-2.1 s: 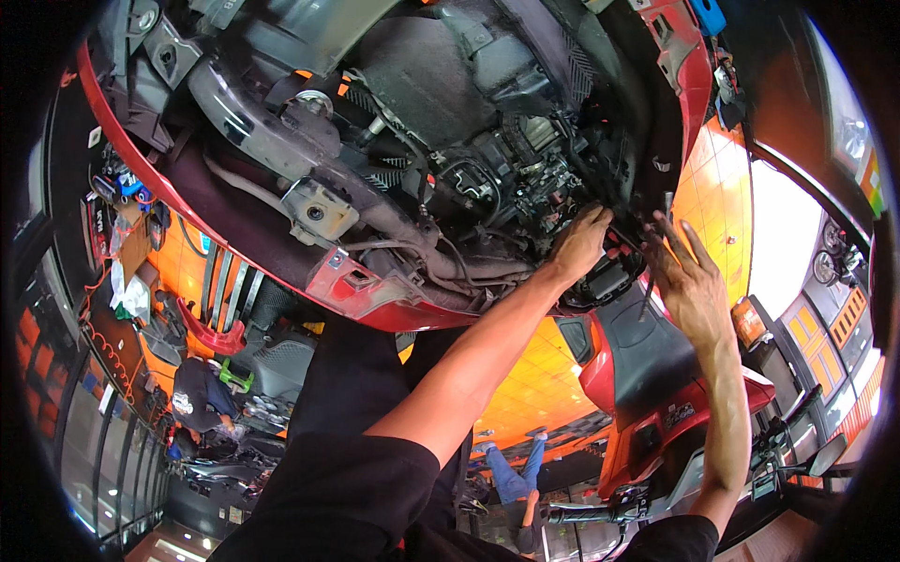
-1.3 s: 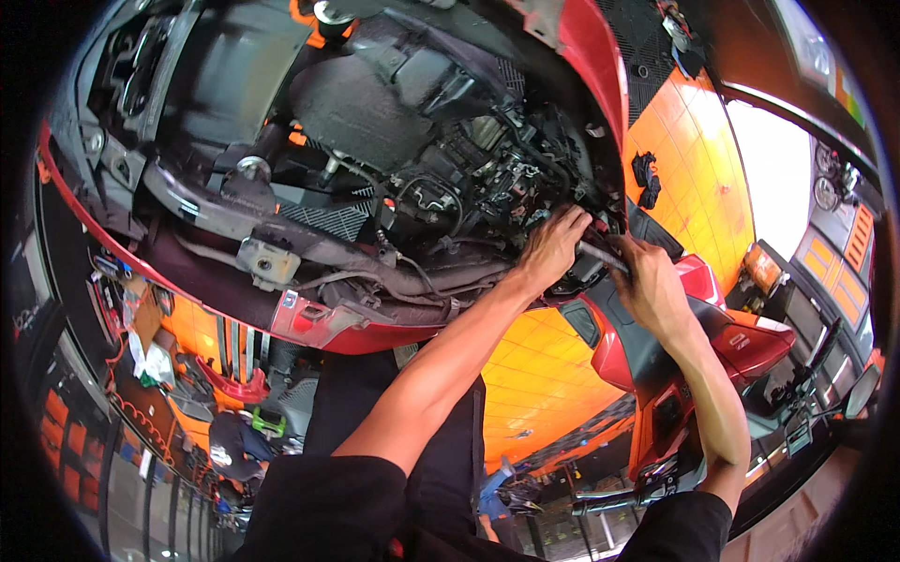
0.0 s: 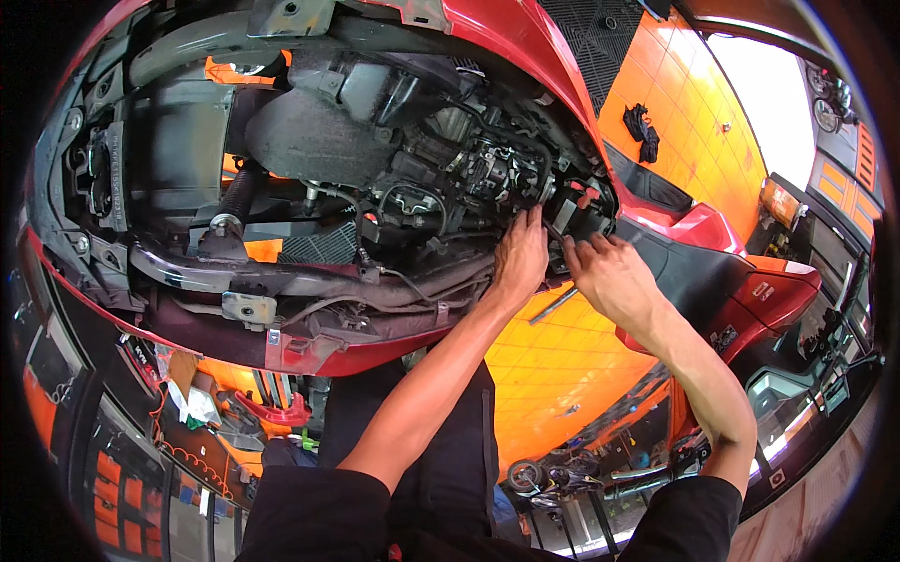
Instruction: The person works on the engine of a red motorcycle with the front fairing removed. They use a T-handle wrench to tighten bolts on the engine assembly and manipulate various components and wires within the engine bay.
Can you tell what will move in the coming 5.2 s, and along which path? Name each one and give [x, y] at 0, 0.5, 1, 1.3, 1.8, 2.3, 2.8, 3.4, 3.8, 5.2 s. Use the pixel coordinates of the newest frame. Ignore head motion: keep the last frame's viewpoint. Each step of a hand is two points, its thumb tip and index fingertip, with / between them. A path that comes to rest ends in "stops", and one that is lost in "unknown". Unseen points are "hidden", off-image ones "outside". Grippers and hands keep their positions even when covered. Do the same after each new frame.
metal T-handle wrench: [574, 281] [582, 255] [574, 258] [558, 252] [559, 256] [565, 249] [571, 259] [564, 259] [586, 250] [564, 254]
right hand: [587, 270]/[573, 243] [581, 272]/[588, 259] [594, 284]/[587, 251] [578, 286]/[557, 241] [591, 275]/[586, 246] [586, 283]/[569, 247] [596, 271]/[580, 238] [590, 283]/[569, 257] [594, 277]/[583, 252] [588, 268]/[571, 223]

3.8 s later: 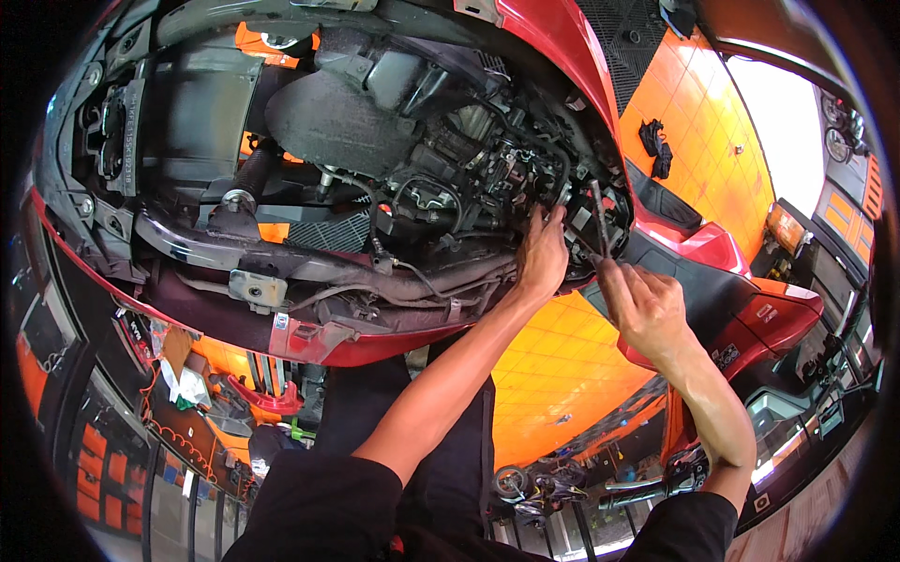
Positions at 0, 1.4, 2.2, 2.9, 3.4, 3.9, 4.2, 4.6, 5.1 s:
metal T-handle wrench: [602, 259] [579, 260] [576, 246] [491, 226] [474, 198] [530, 217] [527, 227] [516, 230] [541, 236]
left hand: [560, 226]/[558, 204] [551, 225]/[554, 210] [556, 223]/[555, 209] [536, 209]/[530, 196] [530, 205]/[524, 188] [528, 237]/[578, 237] [530, 243]/[567, 222] [557, 252]/[523, 208] [565, 253]/[555, 203]
right hand: [610, 285]/[602, 259] [605, 275]/[593, 229] [593, 259]/[598, 265] [549, 223]/[554, 201] [522, 211]/[526, 195] [518, 213]/[527, 200] [523, 214]/[527, 207] [524, 215]/[533, 199] [562, 230]/[584, 194]

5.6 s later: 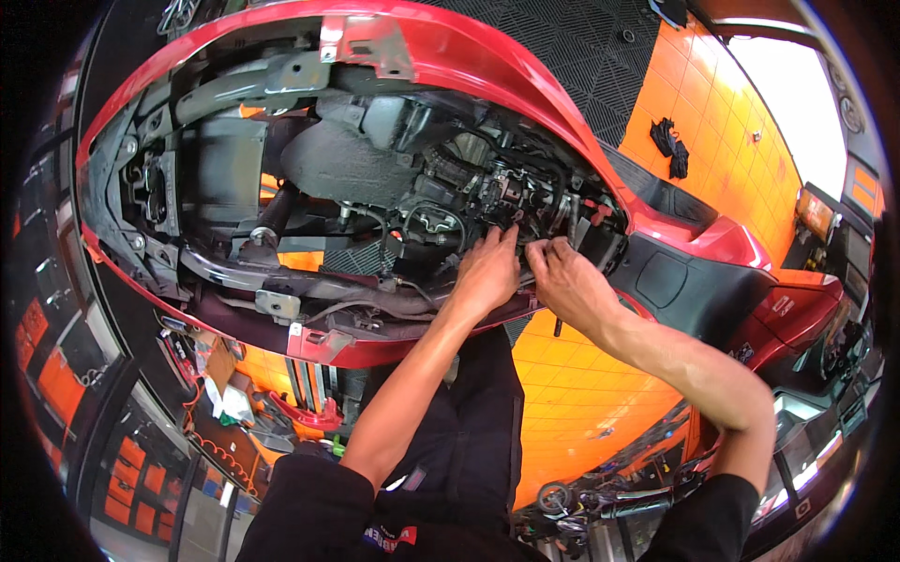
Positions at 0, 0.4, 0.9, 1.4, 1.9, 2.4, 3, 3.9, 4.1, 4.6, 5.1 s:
metal T-handle wrench: [565, 253] [533, 264] [541, 272] [534, 263] [534, 260] [530, 260] [530, 257] [537, 283] [574, 280] [567, 261] [568, 250]
left hand: [513, 260]/[508, 231] [534, 307]/[543, 307] [538, 323]/[532, 327] [521, 323]/[519, 325] [511, 316]/[508, 318] [497, 311]/[487, 314] [493, 303]/[483, 301] [470, 313]/[488, 281] [512, 268]/[519, 256] [504, 217]/[528, 197] [500, 217]/[523, 194]
right hand: [552, 278]/[552, 254] [535, 283]/[544, 270] [540, 284]/[547, 271] [530, 276]/[538, 270] [528, 275]/[535, 271] [525, 269]/[529, 265] [525, 264]/[527, 263] [541, 285]/[545, 265] [581, 275]/[584, 254] [574, 260]/[570, 234] [570, 244]/[568, 234]

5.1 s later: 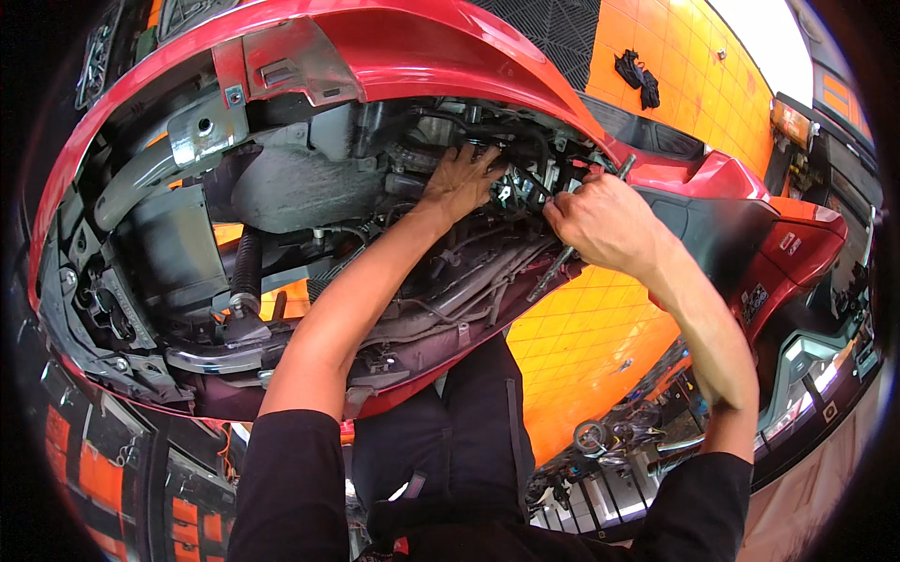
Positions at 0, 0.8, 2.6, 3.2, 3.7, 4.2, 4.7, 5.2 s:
metal T-handle wrench: [574, 232] [536, 229] [483, 215] [480, 212] [478, 210] [477, 209] [478, 202] [501, 202]
left hand: [485, 197]/[504, 167] [500, 228]/[492, 203] [455, 214]/[460, 180] [466, 158]/[511, 189] [472, 160]/[506, 205] [482, 158]/[506, 204] [494, 152]/[503, 211] [525, 155]/[537, 221]
right hand: [575, 225]/[571, 214] [540, 208]/[541, 205] [501, 224]/[506, 215] [490, 224]/[494, 214] [486, 226]/[491, 219] [485, 226]/[488, 214] [480, 219]/[484, 209] [502, 225]/[510, 217]

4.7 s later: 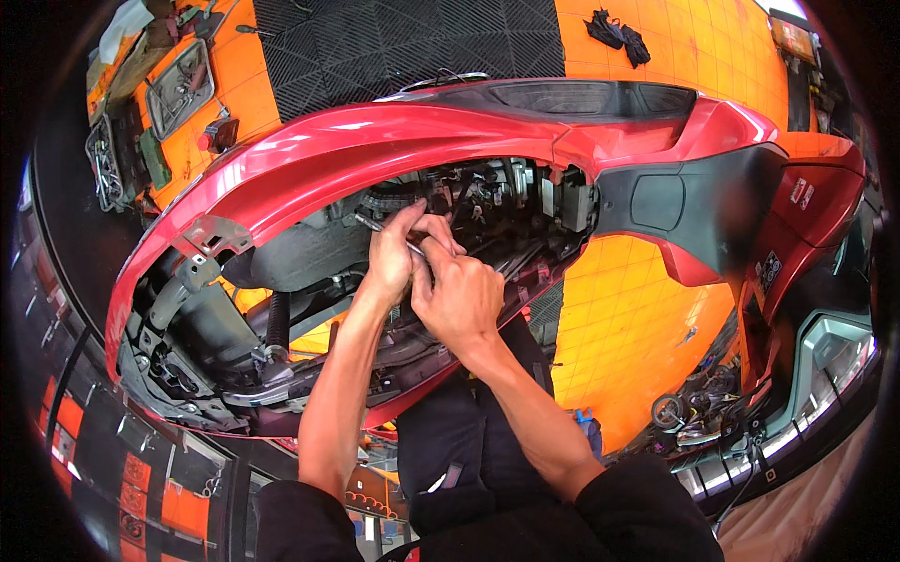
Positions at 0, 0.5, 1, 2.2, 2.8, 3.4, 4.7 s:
metal T-handle wrench: [413, 249] [423, 250] [504, 310] [477, 297] [472, 292] [580, 345] [584, 244]
left hand: [417, 200]/[437, 251] [429, 203]/[459, 257] [472, 274]/[533, 297] [446, 245]/[488, 279] [460, 235]/[482, 272] [532, 340]/[538, 329] [507, 319]/[512, 296]
right hand: [418, 263]/[424, 252] [430, 268]/[440, 257] [516, 325]/[514, 306] [473, 309]/[472, 298] [470, 305]/[473, 297] [619, 353]/[608, 351] [571, 246]/[569, 240]

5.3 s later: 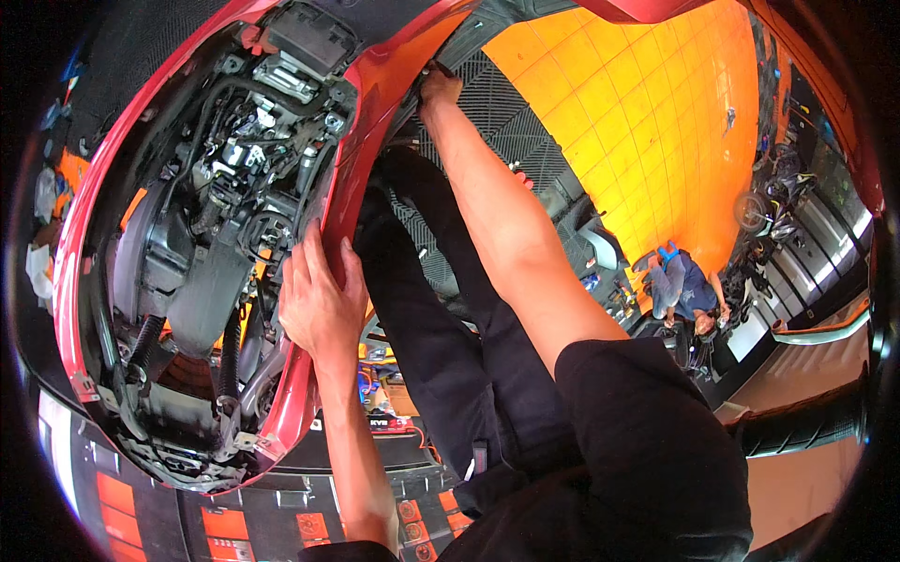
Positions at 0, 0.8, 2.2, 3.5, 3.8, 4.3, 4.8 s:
left hand: [324, 251]/[296, 232] [340, 246]/[311, 233] [226, 196]/[220, 168] [228, 157]/[217, 138] [237, 153]/[225, 136] [239, 155]/[226, 135] [232, 151]/[217, 134]
right hand: [405, 70]/[403, 66] [450, 57]/[458, 61] [334, 126]/[319, 110] [292, 133]/[294, 123] [297, 131]/[297, 122] [289, 146]/[293, 136] [261, 136]/[260, 127]

